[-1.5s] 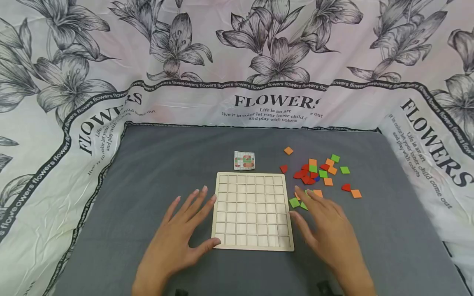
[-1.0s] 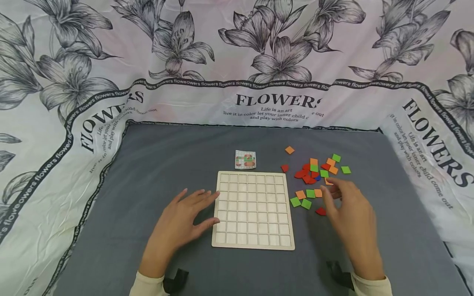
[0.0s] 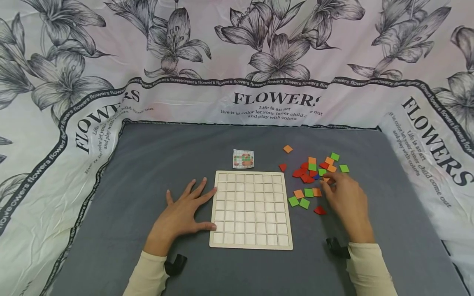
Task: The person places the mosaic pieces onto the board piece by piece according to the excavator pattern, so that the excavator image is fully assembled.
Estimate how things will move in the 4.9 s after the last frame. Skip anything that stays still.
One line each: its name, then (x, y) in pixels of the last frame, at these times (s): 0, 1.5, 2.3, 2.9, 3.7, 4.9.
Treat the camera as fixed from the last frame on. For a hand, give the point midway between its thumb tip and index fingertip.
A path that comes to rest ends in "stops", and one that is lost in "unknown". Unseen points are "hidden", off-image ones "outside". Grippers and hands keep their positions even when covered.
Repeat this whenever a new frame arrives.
blue semicircle mosaic piece: (317, 178) hidden (308, 179) (288, 192) (281, 196) (280, 195)
right hand: (323, 180) (317, 178) (310, 181) (289, 192) (284, 196) (283, 196)

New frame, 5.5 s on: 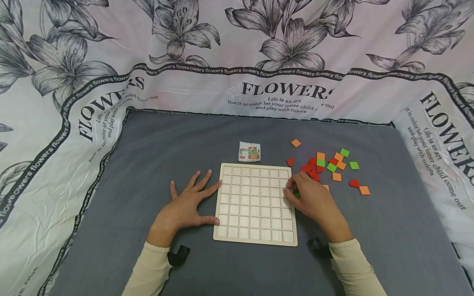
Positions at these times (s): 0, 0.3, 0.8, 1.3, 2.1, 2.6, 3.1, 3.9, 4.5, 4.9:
orange square mosaic tile: hidden hidden hidden (325, 189) (325, 189) (324, 189) (326, 192) (314, 191) (294, 198) (288, 201)
right hand: (290, 190) (290, 189) (308, 182) (330, 183) (329, 189) (325, 190) (329, 194) (317, 194) (297, 201) (292, 203)

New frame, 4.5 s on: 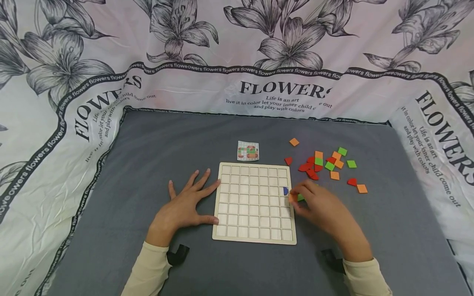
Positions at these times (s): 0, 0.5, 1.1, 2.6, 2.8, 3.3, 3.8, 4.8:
orange square mosaic tile: (293, 197) (287, 200) stops
right hand: (296, 200) (291, 202) (289, 203) (287, 205) (291, 202) (308, 192) (319, 190) (318, 190)

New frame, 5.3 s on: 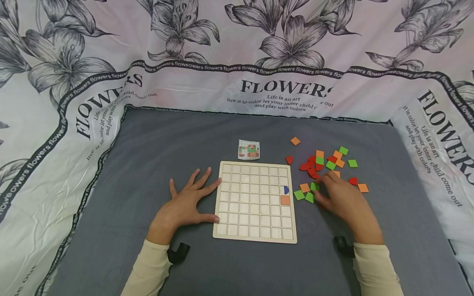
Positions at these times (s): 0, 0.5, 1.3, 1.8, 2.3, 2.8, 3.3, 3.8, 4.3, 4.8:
green square mosaic tile: (315, 187) (315, 187) (302, 183) (287, 185) (277, 187) (276, 188) stops
right hand: (319, 189) (318, 188) (305, 186) (291, 187) (280, 189) (278, 191) (277, 192) (278, 192) (282, 190) (300, 183)

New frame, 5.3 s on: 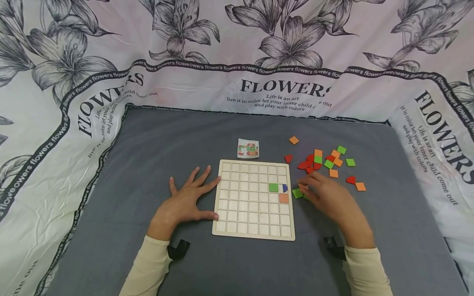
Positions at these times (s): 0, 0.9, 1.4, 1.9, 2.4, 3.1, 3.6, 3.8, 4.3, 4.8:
green square mosaic tile: (298, 193) (297, 192) (296, 192) (296, 192) (286, 193) (274, 197) stops
right hand: (302, 189) (299, 194) (301, 194) (301, 194) (290, 194) (278, 199) stops

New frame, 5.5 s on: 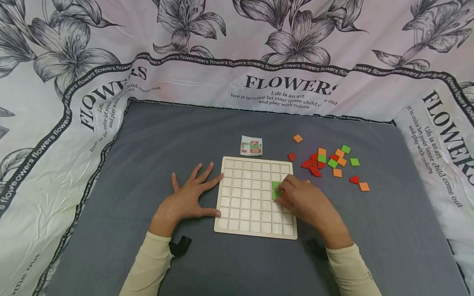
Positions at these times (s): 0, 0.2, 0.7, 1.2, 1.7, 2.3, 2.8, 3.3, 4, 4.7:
green square mosaic tile: (311, 195) (311, 195) (311, 195) (311, 195) (311, 195) (311, 195) (311, 194) (312, 194) (301, 190) (280, 188)
right hand: (282, 196) (285, 194) (300, 189) (314, 191) (316, 196) (315, 196) (315, 196) (315, 196) (305, 192) (284, 190)

